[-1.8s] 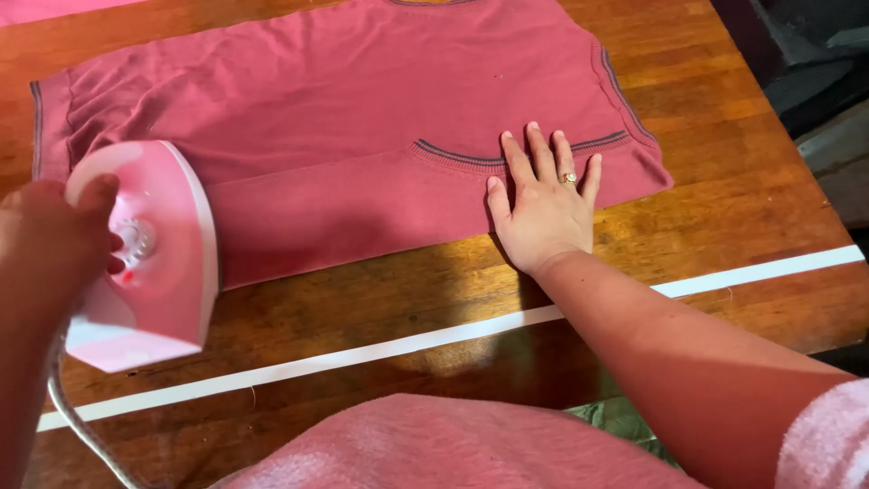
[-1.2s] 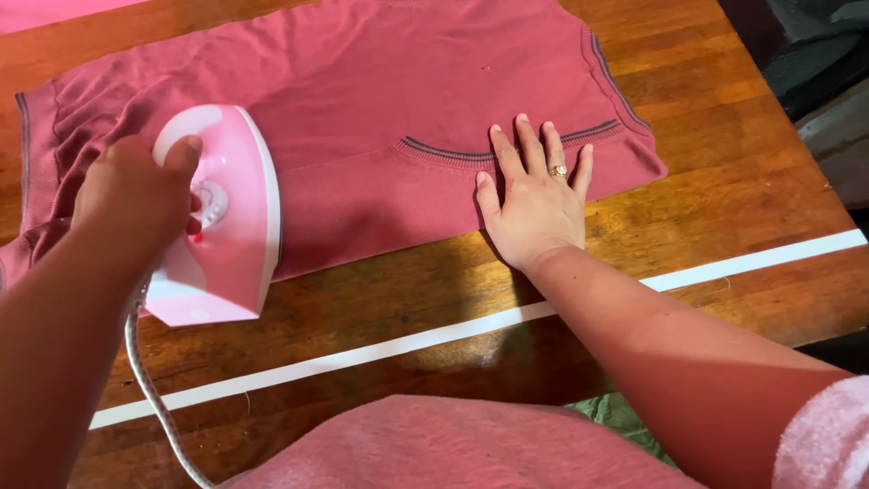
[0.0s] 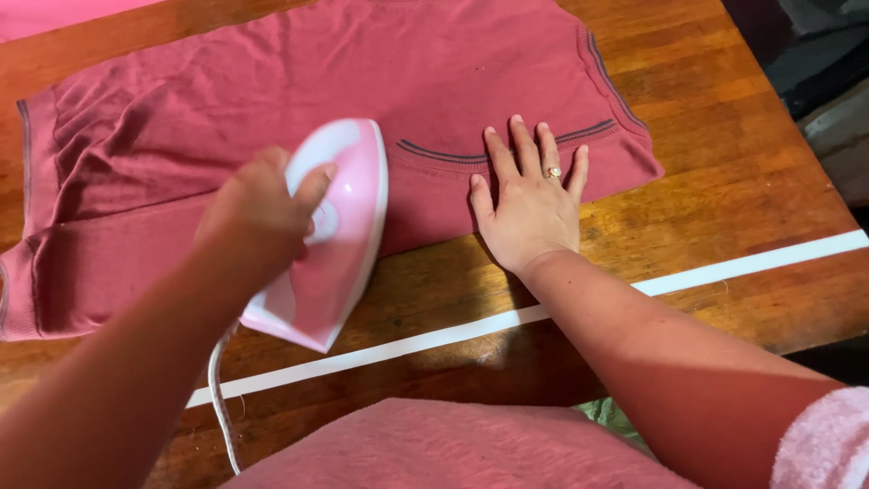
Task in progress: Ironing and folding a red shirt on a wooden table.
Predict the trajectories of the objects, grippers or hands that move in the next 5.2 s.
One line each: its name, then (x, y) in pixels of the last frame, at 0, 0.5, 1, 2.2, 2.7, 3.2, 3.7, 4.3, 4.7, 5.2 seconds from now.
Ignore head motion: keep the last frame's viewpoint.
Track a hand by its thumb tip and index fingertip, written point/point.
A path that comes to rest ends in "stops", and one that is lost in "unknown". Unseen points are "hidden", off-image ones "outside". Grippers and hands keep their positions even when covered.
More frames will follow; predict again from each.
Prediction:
pink and white iron: (320, 234) (108, 294) (274, 251) (457, 212) (507, 206) (479, 212) (486, 213) (303, 230) (327, 222) (322, 217)
left hand: (332, 173)/(302, 194) (88, 238)/(86, 267) (264, 205)/(260, 225) (484, 175)/(435, 176) (541, 171)/(488, 162) (493, 193)/(469, 170) (513, 181)/(457, 200) (294, 181)/(280, 182) (320, 179)/(300, 135) (308, 168)/(280, 120)
right hand: (476, 182)/(492, 130) (474, 184)/(492, 133) (545, 181)/(542, 145) (663, 160)/(677, 107) (681, 155)/(695, 105) (651, 166)/(680, 110) (639, 173)/(660, 121) (530, 174)/(513, 103) (447, 207)/(437, 156) (454, 206)/(443, 156)

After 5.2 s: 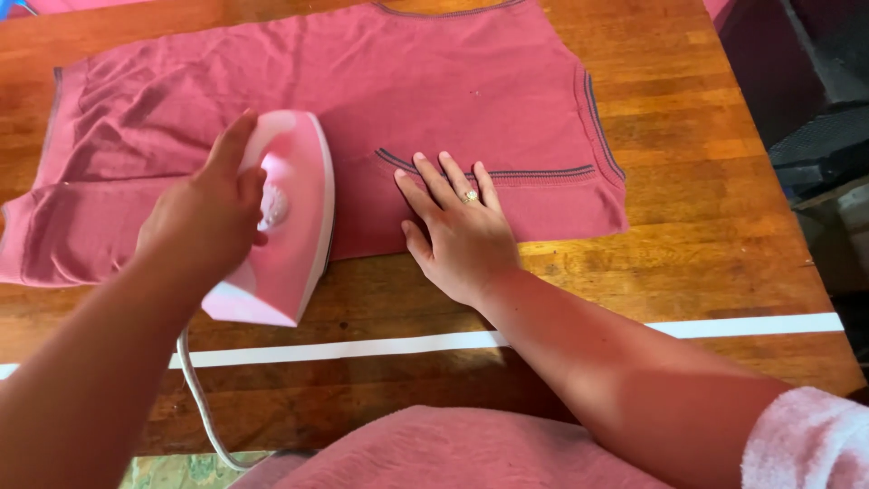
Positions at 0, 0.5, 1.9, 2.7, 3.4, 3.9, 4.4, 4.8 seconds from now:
pink and white iron: (274, 217) (239, 223) (68, 277) (107, 284) (74, 278) (95, 264) (208, 237) (169, 204)
left hand: (262, 170)/(246, 119) (219, 170)/(208, 121) (48, 238)/(33, 184) (87, 254)/(70, 197) (52, 235)/(36, 184) (79, 223)/(59, 170) (197, 194)/(201, 140) (158, 159)/(155, 108)
right hand: (408, 223)/(404, 174) (412, 223)/(407, 173) (302, 244)/(294, 188) (306, 244)/(297, 187) (306, 245)/(298, 190) (307, 246)/(298, 189) (343, 237)/(329, 198) (509, 237)/(523, 198)

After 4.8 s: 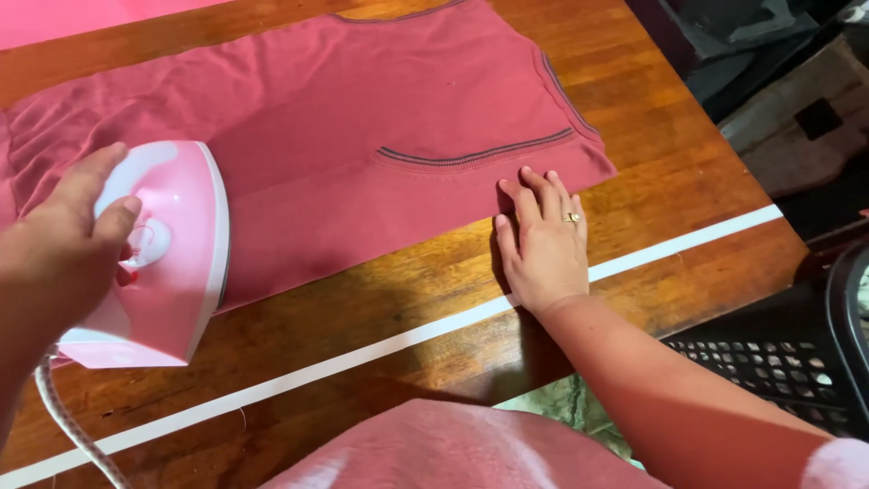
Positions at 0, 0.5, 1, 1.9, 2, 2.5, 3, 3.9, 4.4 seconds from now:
pink and white iron: (152, 251) (268, 223) (277, 254) (488, 220) (479, 225) (531, 208) (282, 266) (110, 285) (40, 331)
left hand: (138, 203)/(118, 151) (261, 181)/(253, 129) (288, 215)/(262, 217) (514, 187)/(477, 177) (507, 187)/(470, 179) (567, 180)/(518, 161) (294, 231)/(261, 218) (85, 224)/(35, 255) (15, 288)/outside
right hand: (502, 220)/(506, 184) (501, 221)/(509, 182) (580, 209)/(584, 181) (587, 209)/(619, 156) (588, 207)/(620, 155) (603, 218)/(619, 151) (595, 214)/(591, 172) (420, 188)/(431, 138) (414, 188)/(419, 139)

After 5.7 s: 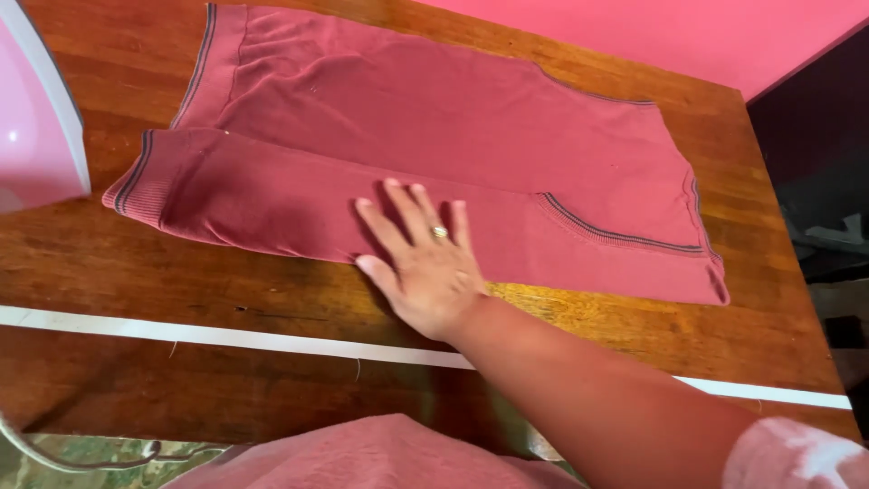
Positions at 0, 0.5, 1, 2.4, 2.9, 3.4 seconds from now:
red sleeveless shirt: (428, 163) (428, 163) (428, 163) hidden hidden (385, 216)
right hand: (363, 258)/(370, 199) (326, 270)/(327, 198) (322, 275)/(324, 200) unknown

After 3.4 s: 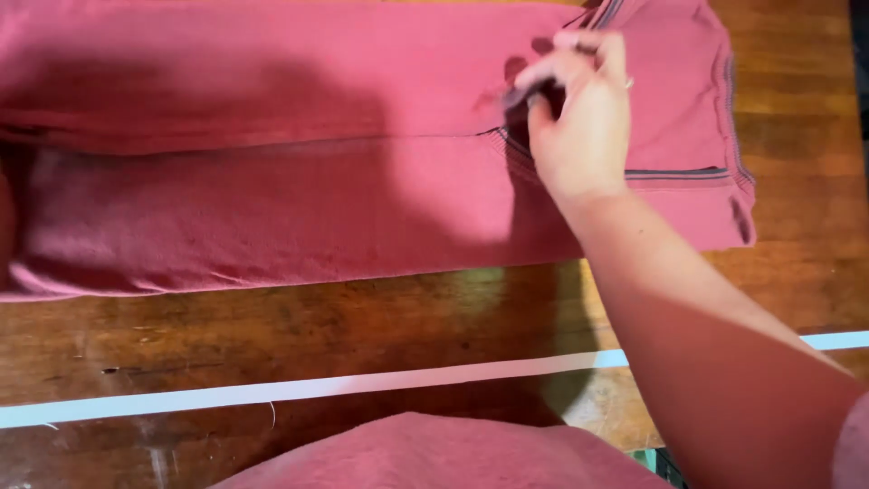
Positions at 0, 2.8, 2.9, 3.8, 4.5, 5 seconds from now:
red sleeveless shirt: (367, 143) (413, 130) (400, 134) (372, 198) (406, 191) (406, 191)
left hand: (48, 137)/(60, 139) (448, 130)/(453, 105) (359, 112)/(353, 67) (173, 176)/(136, 109) (54, 145)/outside outside
right hand: (544, 93)/(533, 81) (672, 0)/(675, 5) (583, 20)/(591, 16) (562, 180)/(595, 124) (417, 145)/(443, 82) (234, 207)/(223, 124)

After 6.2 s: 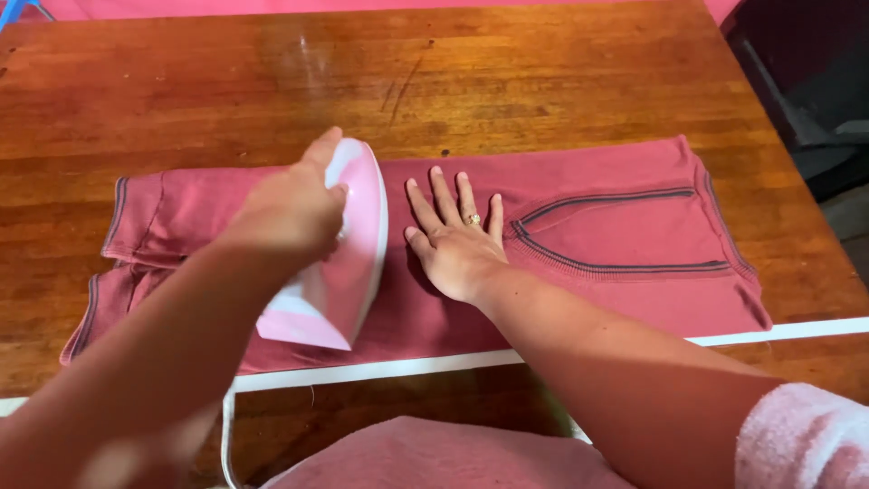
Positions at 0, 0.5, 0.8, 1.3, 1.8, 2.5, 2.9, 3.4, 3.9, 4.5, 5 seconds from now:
pink and white iron: (330, 244) (247, 253) (181, 253) (223, 233) (216, 238) (282, 258) (232, 236) (392, 231) (383, 223) (184, 240) (393, 251)
left hand: (342, 190)/(326, 131) (233, 191)/(209, 135) (165, 180)/(128, 133) (222, 174)/(198, 120) (215, 177)/(198, 127) (278, 199)/(262, 143) (236, 175)/(216, 125) (408, 189)/(417, 131) (395, 188)/(390, 125) (196, 190)/(157, 140) (409, 212)/(412, 144)
right hand: (410, 237)/(412, 185) (407, 236)/(414, 183) (406, 238)/(414, 184) (458, 213)/(476, 181) unknown

